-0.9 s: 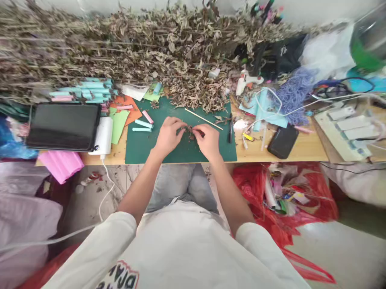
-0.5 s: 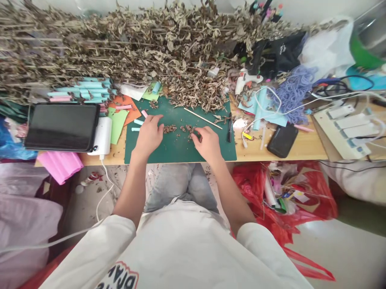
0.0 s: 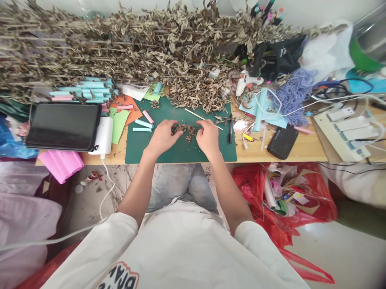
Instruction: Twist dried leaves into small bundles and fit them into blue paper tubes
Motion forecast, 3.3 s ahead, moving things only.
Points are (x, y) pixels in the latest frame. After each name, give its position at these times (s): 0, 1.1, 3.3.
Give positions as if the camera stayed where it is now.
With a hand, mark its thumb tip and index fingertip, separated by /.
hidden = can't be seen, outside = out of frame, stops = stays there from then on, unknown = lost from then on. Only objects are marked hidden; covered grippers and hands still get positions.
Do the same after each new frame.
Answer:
small clump of dried leaves: (188, 130) (180, 126) hidden
left hand: (181, 132)/(180, 124) (172, 118)/(177, 121) unknown
right hand: (203, 130)/(195, 123) (183, 128)/(183, 130) (166, 113)/(175, 79)

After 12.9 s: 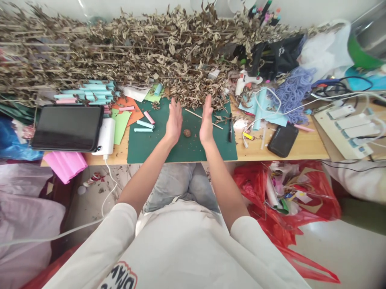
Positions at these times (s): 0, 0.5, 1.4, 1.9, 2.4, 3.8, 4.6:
left hand: (181, 105)/(186, 96) (180, 147)/(179, 128) (189, 132)/(186, 122) (189, 130)/(187, 128) (193, 132)/(192, 125) (188, 130)/(187, 130) (190, 129)/(188, 127)
right hand: (208, 109)/(211, 93) (204, 144)/(204, 140) (190, 132)/(189, 128) (192, 129)/(189, 130) (194, 127)/(194, 126) (196, 130)/(192, 130) (191, 129)/(188, 128)

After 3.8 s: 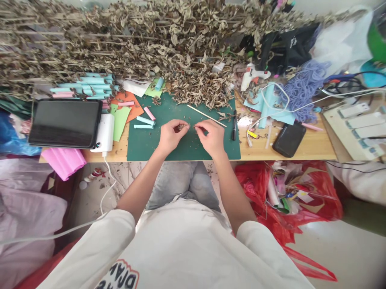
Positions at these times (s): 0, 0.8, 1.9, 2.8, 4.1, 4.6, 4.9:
small clump of dried leaves: (182, 127) (188, 127) (189, 125) (187, 127) (192, 125) (185, 125) (185, 125)

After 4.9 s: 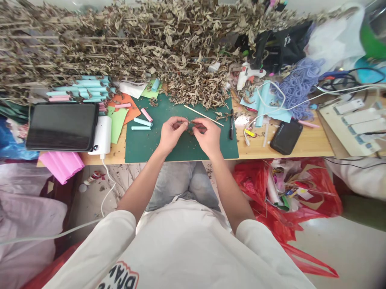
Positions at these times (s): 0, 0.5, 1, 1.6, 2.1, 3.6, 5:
small clump of dried leaves: (182, 125) (185, 127) (182, 123) (186, 126) (190, 123) (190, 125) (191, 128)

